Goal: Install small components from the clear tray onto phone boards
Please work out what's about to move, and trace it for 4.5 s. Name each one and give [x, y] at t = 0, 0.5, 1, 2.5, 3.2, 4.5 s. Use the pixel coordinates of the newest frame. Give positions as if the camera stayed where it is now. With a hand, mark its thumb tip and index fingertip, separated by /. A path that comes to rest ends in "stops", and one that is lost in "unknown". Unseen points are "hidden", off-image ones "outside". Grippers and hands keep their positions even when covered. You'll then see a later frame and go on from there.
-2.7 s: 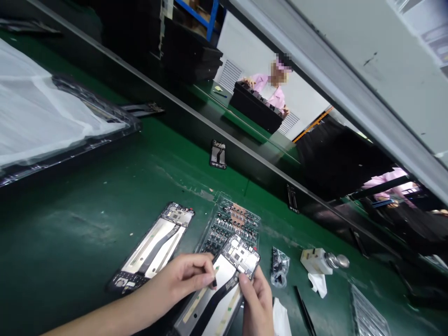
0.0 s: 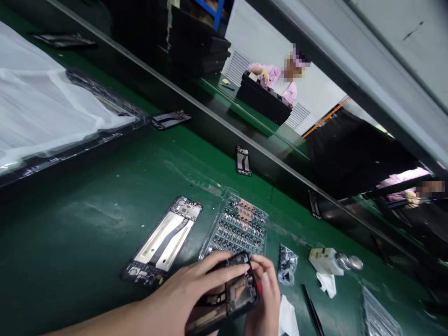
phone frame with black flex cable: [223, 297] [201, 298] [216, 252] [281, 202] stops
small black component: hidden hidden hidden hidden [227, 277] [223, 288]
left hand: [206, 333]/[241, 269] [201, 276]/[231, 311] [210, 239]/[204, 207] [220, 277]/[235, 264] [222, 279]/[221, 294] [223, 281]/[218, 298]
right hand: [260, 272]/[253, 263] [254, 284]/[247, 290] [216, 303]/[225, 268] [262, 246]/[257, 252] [229, 278]/[224, 293] [276, 273]/[277, 274]

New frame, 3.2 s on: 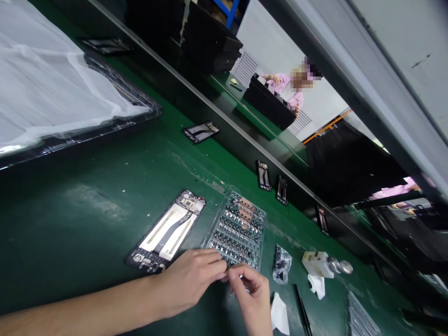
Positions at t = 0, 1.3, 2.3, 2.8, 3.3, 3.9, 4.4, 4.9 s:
small black component: [227, 271] [223, 280] [223, 282] [222, 279] [223, 282] [225, 279] [223, 273] [224, 268]
left hand: [223, 271]/[221, 286] [224, 274]/[217, 289] [223, 277]/[214, 290] [226, 272]/[219, 285] [227, 275]/[219, 290] [227, 274]/[220, 289] [224, 265]/[219, 277] [224, 264]/[219, 274]
right hand: [229, 271]/[223, 285] [272, 271]/[272, 273] [281, 281]/[280, 280] [282, 280]/[283, 277] [278, 284]/[278, 284] [231, 287]/[225, 282] [226, 280]/[222, 281] [227, 274]/[226, 277]

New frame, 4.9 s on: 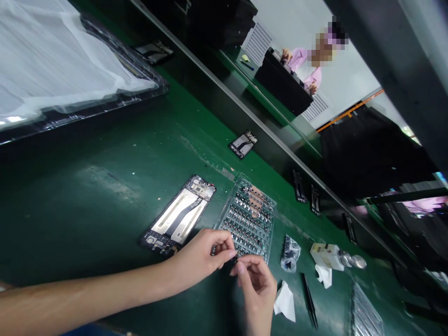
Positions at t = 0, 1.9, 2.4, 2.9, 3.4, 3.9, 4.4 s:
phone frame with black flex cable: [299, 186] [249, 229] [247, 292] [242, 294] [237, 296] [237, 301] [229, 301]
small black component: [236, 256] [237, 234] [239, 253] hidden hidden hidden hidden
left hand: [236, 252]/[231, 261] [239, 232]/[235, 240] [237, 251]/[241, 260] [231, 268]/[244, 270] [227, 256]/[246, 258] [232, 276]/[239, 266] [235, 266]/[228, 269]
right hand: [239, 261]/[237, 264] [253, 248]/[269, 233] [258, 262]/[252, 247] unknown

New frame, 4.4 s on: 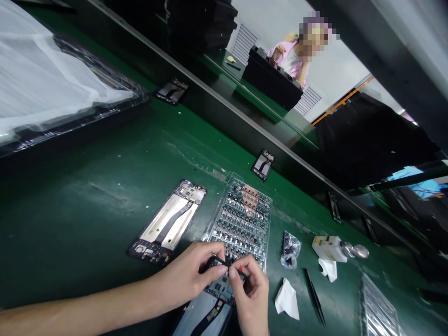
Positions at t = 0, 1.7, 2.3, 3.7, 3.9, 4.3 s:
phone frame with black flex cable: [210, 304] [222, 239] [269, 160] stops
left hand: [227, 267]/[221, 271] [218, 220]/[208, 189] [221, 246]/[232, 223] [229, 262]/[223, 277] [226, 265]/[220, 280] [227, 264]/[218, 280]

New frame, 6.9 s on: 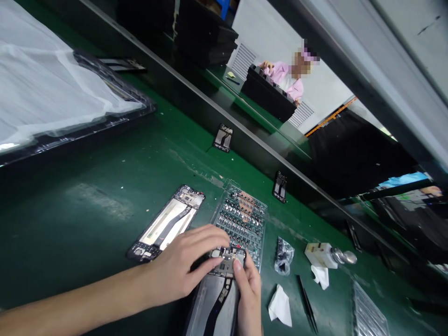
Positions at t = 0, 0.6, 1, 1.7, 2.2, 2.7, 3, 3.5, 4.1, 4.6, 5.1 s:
phone frame with black flex cable: [218, 294] [210, 288] [211, 284] [209, 257] [260, 169] [274, 176] stops
small black component: hidden hidden hidden hidden hidden [242, 266] [243, 266] [230, 286] [225, 273] [224, 275] [225, 277]
left hand: [219, 256]/[230, 252] [217, 274]/[225, 258] [219, 273]/[226, 265] [216, 225]/[213, 228] [214, 223]/[222, 224] [218, 246]/[220, 241] [221, 249]/[222, 247] [229, 283]/[221, 286] [225, 271]/[214, 286] stops
right hand: [236, 260]/[233, 245] [232, 260]/[229, 267] [231, 265]/[231, 272] [235, 285]/[234, 267] [267, 171]/[263, 174] [243, 268]/[243, 270] [244, 265]/[245, 269] [225, 281]/[230, 289] [253, 253]/[254, 261] [295, 275]/[296, 274] [284, 271]/[285, 269]

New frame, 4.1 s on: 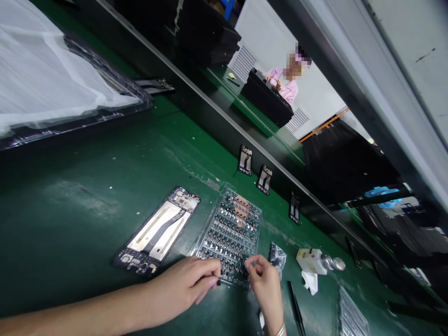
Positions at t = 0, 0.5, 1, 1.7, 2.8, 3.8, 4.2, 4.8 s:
phone frame with black flex cable: [245, 160] [245, 160] [245, 160] [245, 160] [245, 160] [264, 173] [266, 178] [220, 236]
small black component: [218, 282] [218, 284] [218, 285] [218, 281] [220, 275] hidden hidden [218, 249]
right hand: [247, 259]/[247, 267] [287, 281]/[288, 280] [275, 277]/[277, 274] [276, 276]/[277, 277] [222, 278]/[223, 271] [266, 184]/[270, 183] [274, 196]/[277, 194] [230, 278]/[244, 256]

